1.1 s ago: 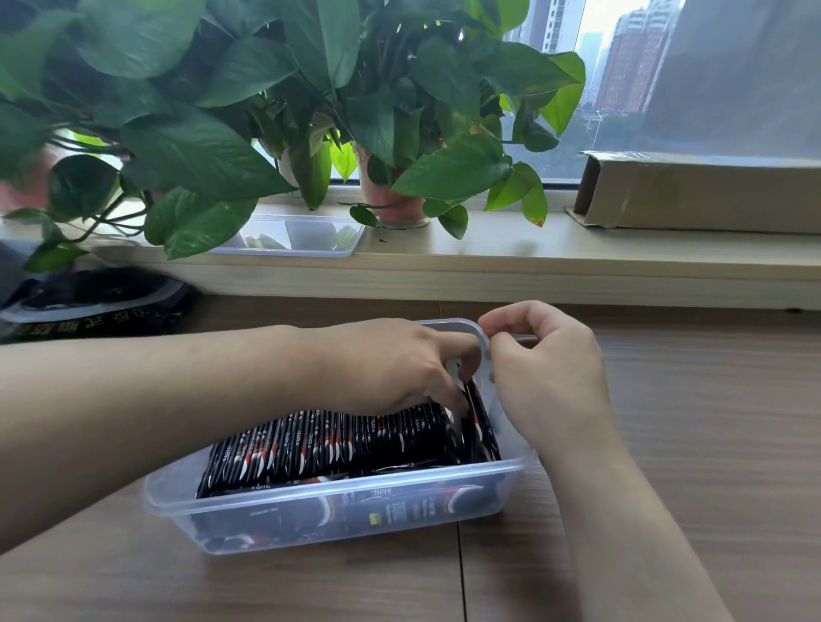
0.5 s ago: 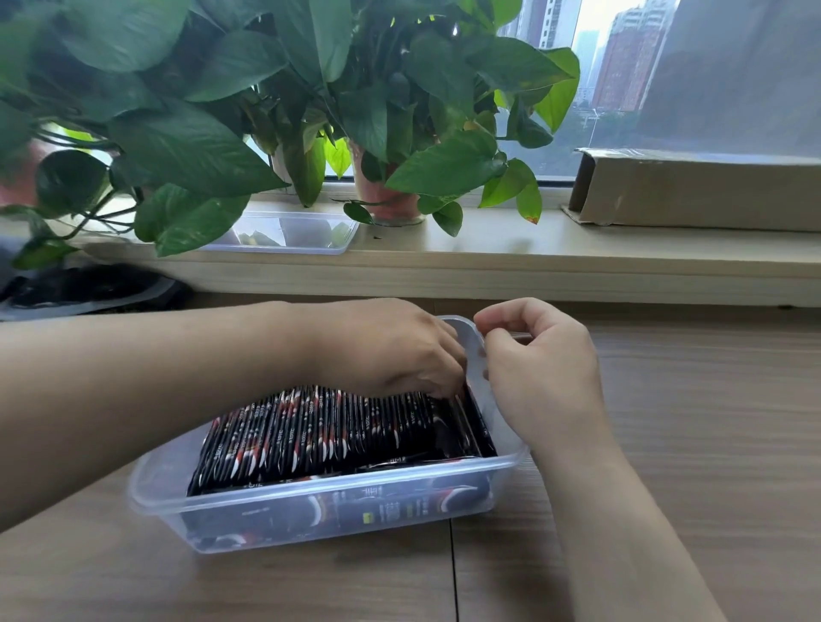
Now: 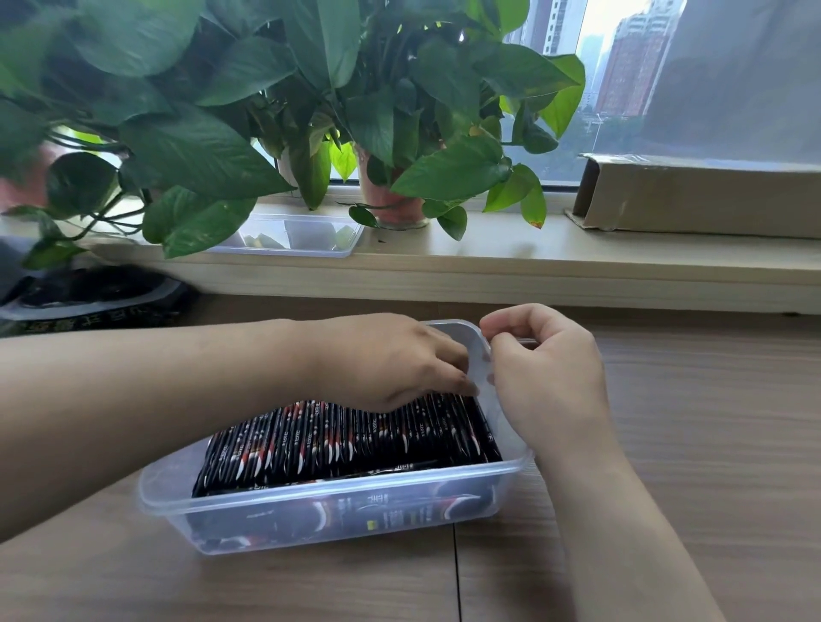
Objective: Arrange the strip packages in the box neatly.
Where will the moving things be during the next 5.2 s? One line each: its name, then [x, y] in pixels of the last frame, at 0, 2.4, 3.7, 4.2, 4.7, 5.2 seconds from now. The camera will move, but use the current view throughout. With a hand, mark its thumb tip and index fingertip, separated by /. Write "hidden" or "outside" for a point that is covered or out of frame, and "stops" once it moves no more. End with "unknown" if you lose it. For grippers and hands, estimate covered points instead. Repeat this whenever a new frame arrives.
clear plastic box of coffee sachets: [340, 459] [334, 463] [280, 457] stops
bunch of black coffee sachets: [369, 505] [401, 456] [314, 263] [295, 268] [262, 261] [313, 314]
black coffee sachet with yellow label: hidden hidden [346, 403] [346, 419] [352, 415] [352, 415]
left hand: [441, 371]/[474, 382] [407, 488]/[386, 458] [318, 259]/[310, 268] [302, 268]/[285, 291] [274, 258]/[292, 263] [328, 301]/[357, 276]
right hand: [503, 338]/[482, 326] [498, 342]/[480, 335] [311, 339]/[328, 354] [321, 320]/[330, 357] [326, 323]/[354, 337] [332, 277]/[343, 278]

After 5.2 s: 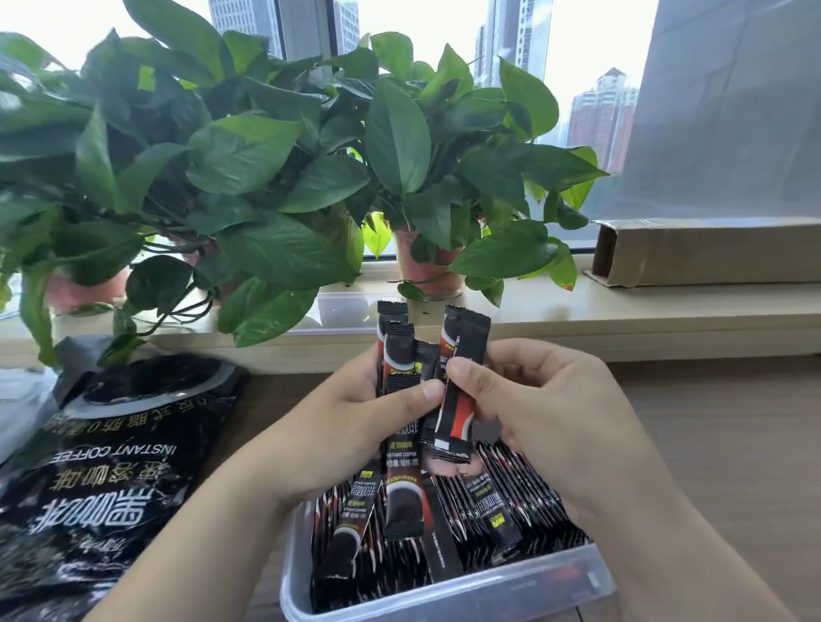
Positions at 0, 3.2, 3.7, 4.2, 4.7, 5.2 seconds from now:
bunch of black coffee sachets: [417, 398] [428, 439] [418, 434] [384, 394] [373, 387] [408, 424]
black and red coffee sachet: [439, 539] [439, 539] [439, 539] [439, 539] [448, 523] [441, 447]
left hand: [440, 386]/[459, 359] [457, 389]/[492, 419] [465, 418]/[484, 424] [415, 377]/[421, 369] [400, 369]/[404, 364] [459, 417]/[472, 421]

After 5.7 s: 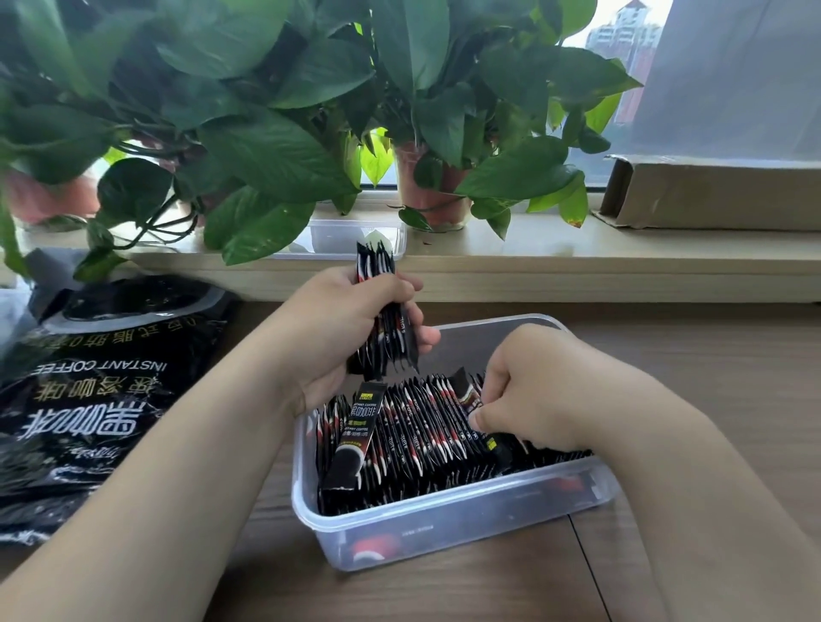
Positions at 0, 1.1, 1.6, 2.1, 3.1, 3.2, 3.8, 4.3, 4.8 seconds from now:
bunch of black coffee sachets: [384, 310] [392, 319] [390, 319] [390, 320] [356, 275] [358, 276] [396, 293] [412, 307] [401, 315]
black coffee sachet with yellow label: [353, 442] [353, 442] [353, 442] [353, 442] [363, 455] [362, 459] [485, 278] [453, 296] hidden
black coffee sachet with yellow label: [482, 417] [473, 402] [472, 407] hidden hidden hidden hidden hidden hidden
left hand: [409, 288]/[419, 290] [421, 295]/[430, 298] [420, 294]/[429, 298] [423, 294]/[428, 297] [363, 230]/[378, 248] [367, 232]/[382, 258] [415, 251]/[423, 267] [439, 282]/[451, 289] [436, 282]/[450, 285]
right hand: [467, 411]/[494, 418] [485, 400]/[509, 421] [474, 394]/[491, 408] [430, 399]/[475, 404] [381, 449]/[338, 423] [368, 446]/[345, 424] [476, 273]/[485, 288] [430, 317]/[433, 307] [476, 313]/[472, 317]

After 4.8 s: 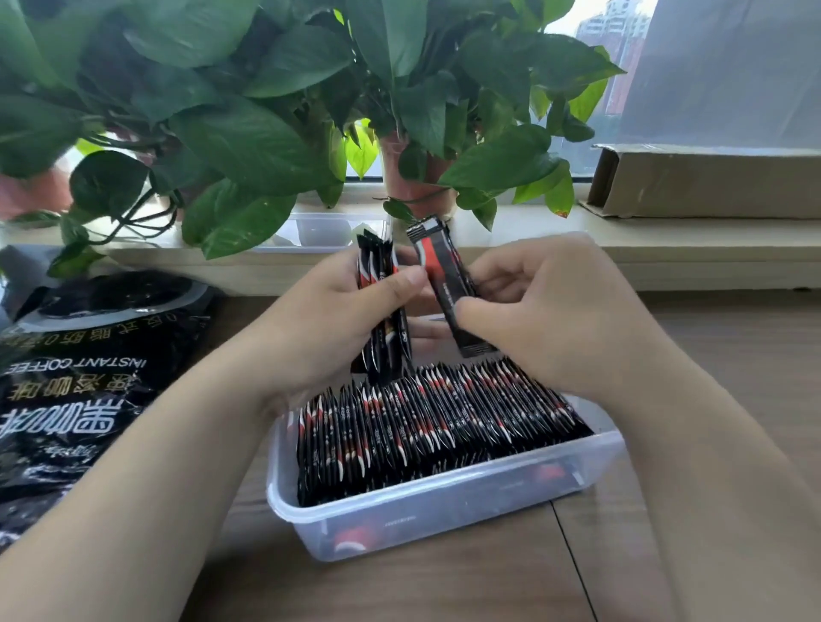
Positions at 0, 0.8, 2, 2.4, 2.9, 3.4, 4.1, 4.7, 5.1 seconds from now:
bunch of black coffee sachets: [382, 308] [382, 307] [387, 308] [390, 303] [374, 307] [314, 274] [331, 275] [353, 272] [381, 283]
left hand: [417, 274]/[432, 277] [416, 275]/[414, 269] [415, 269]/[426, 295] [414, 261]/[438, 287] [407, 261]/[422, 287] [343, 216]/[329, 252] [368, 233]/[355, 262] [389, 253]/[384, 286] [397, 233]/[421, 268]
right hand: [457, 304]/[452, 309] [537, 448]/[530, 449] [439, 304]/[451, 298] [399, 312]/[426, 324] [424, 317]/[421, 332] [417, 481]/[391, 478] [456, 476]/[472, 452] [485, 502]/[521, 474] [388, 327]/[407, 319]

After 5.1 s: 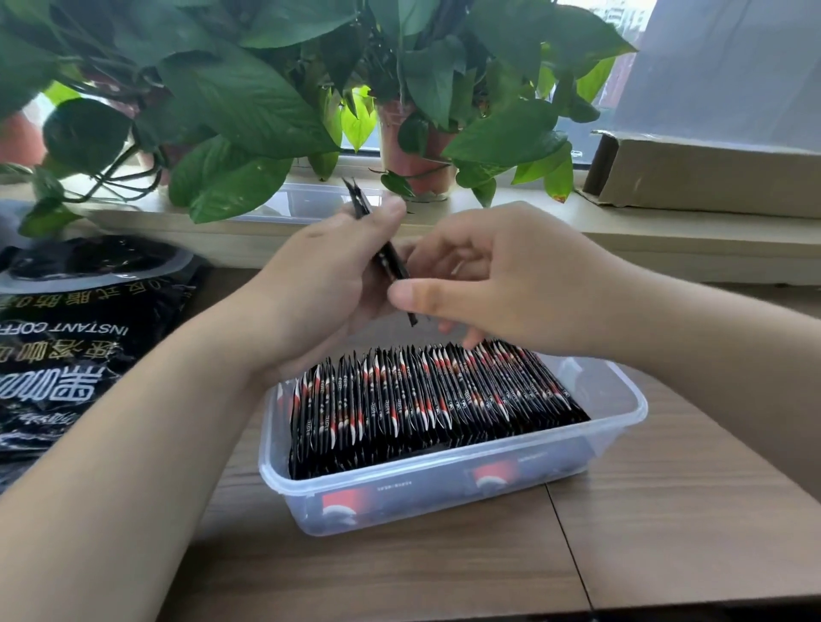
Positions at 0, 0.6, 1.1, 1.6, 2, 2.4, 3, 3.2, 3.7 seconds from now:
clear plastic box of coffee sachets: [443, 423] [443, 423] [443, 423] [443, 423] [455, 428] [469, 433] [456, 424] [466, 433] [470, 423]
bunch of black coffee sachets: [384, 250] [424, 438] hidden hidden hidden hidden hidden hidden hidden
left hand: [402, 198]/[423, 239] [393, 209]/[387, 227] [404, 233]/[397, 245] [462, 369]/[445, 392] unknown
right hand: [392, 294]/[410, 288] [458, 440]/[463, 434] [478, 401]/[488, 408] [503, 439]/[520, 424] [508, 373]/[532, 398] [558, 393]/[626, 449] [490, 398]/[499, 295] [493, 405]/[502, 303] [512, 385]/[517, 295]

